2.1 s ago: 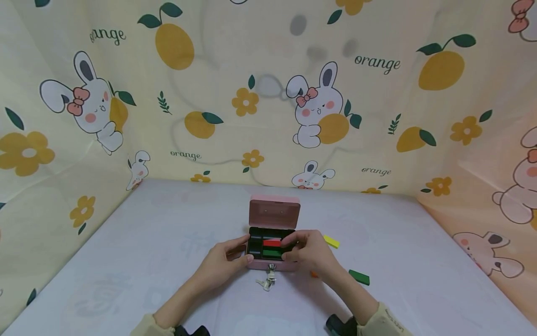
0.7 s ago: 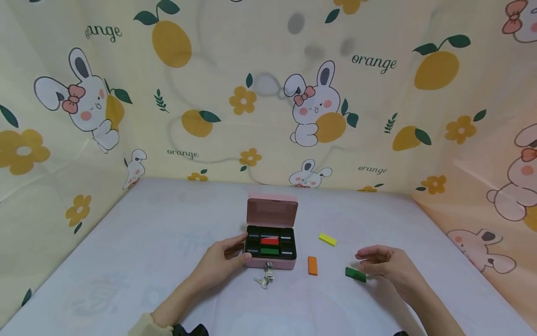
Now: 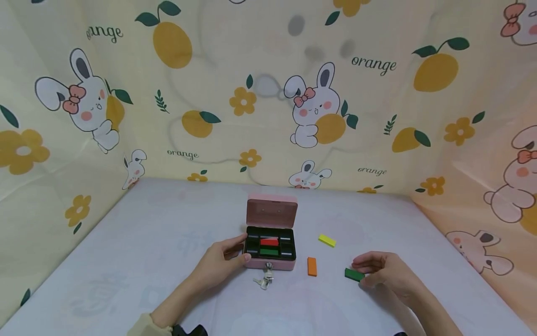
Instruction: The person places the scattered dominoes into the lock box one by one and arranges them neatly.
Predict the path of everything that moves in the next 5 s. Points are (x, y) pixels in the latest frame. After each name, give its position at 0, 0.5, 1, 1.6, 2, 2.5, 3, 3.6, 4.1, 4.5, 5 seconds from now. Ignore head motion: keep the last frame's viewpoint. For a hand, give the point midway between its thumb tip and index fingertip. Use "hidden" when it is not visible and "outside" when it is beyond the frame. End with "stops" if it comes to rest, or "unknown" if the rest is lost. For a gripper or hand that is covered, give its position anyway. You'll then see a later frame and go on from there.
green domino: (354, 274) (354, 275) (354, 275) (353, 274) (353, 268) (355, 263) (352, 260) (344, 258) (314, 244) (282, 235) (274, 232)
right hand: (360, 273) (360, 274) (359, 274) (362, 273) (363, 268) (363, 265) (360, 262) (352, 260) (322, 247) (292, 237) (285, 233)

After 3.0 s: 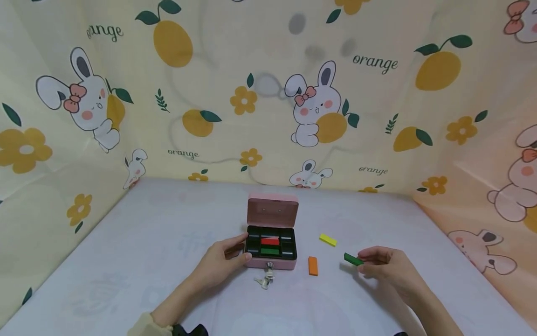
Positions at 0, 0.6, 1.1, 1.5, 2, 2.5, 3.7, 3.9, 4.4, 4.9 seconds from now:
green domino: (353, 259) (345, 258) (315, 244) (283, 234) (275, 231) (272, 232) (270, 233) stops
right hand: (361, 262) (353, 260) (323, 247) (293, 236) (285, 232) (283, 233) (281, 233) (281, 233) (283, 237) (291, 234)

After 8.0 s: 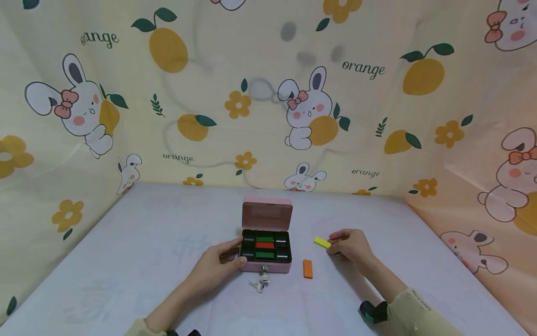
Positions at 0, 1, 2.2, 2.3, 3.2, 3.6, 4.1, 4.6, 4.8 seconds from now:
yellow domino: (322, 243) (322, 240) (302, 241) (302, 242) (286, 246) (271, 246) (267, 247) (266, 250) (266, 251)
right hand: (333, 244) (332, 241) (312, 242) (311, 244) (296, 247) (282, 248) stops

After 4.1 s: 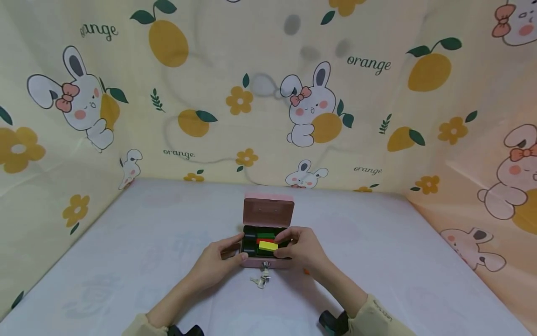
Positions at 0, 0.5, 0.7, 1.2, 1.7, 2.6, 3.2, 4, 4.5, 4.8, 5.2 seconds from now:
right hand: (280, 247) (279, 247) (280, 246) (313, 246) (315, 253) (316, 264) (317, 271) (315, 270) (315, 270) (315, 268) (316, 263)

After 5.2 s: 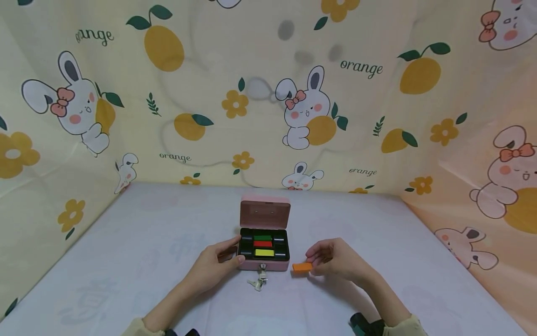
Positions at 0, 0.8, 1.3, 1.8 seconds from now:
orange domino: (302, 268) (282, 245) (269, 247) (266, 249)
right hand: (313, 264) (294, 245) (280, 247) (277, 248)

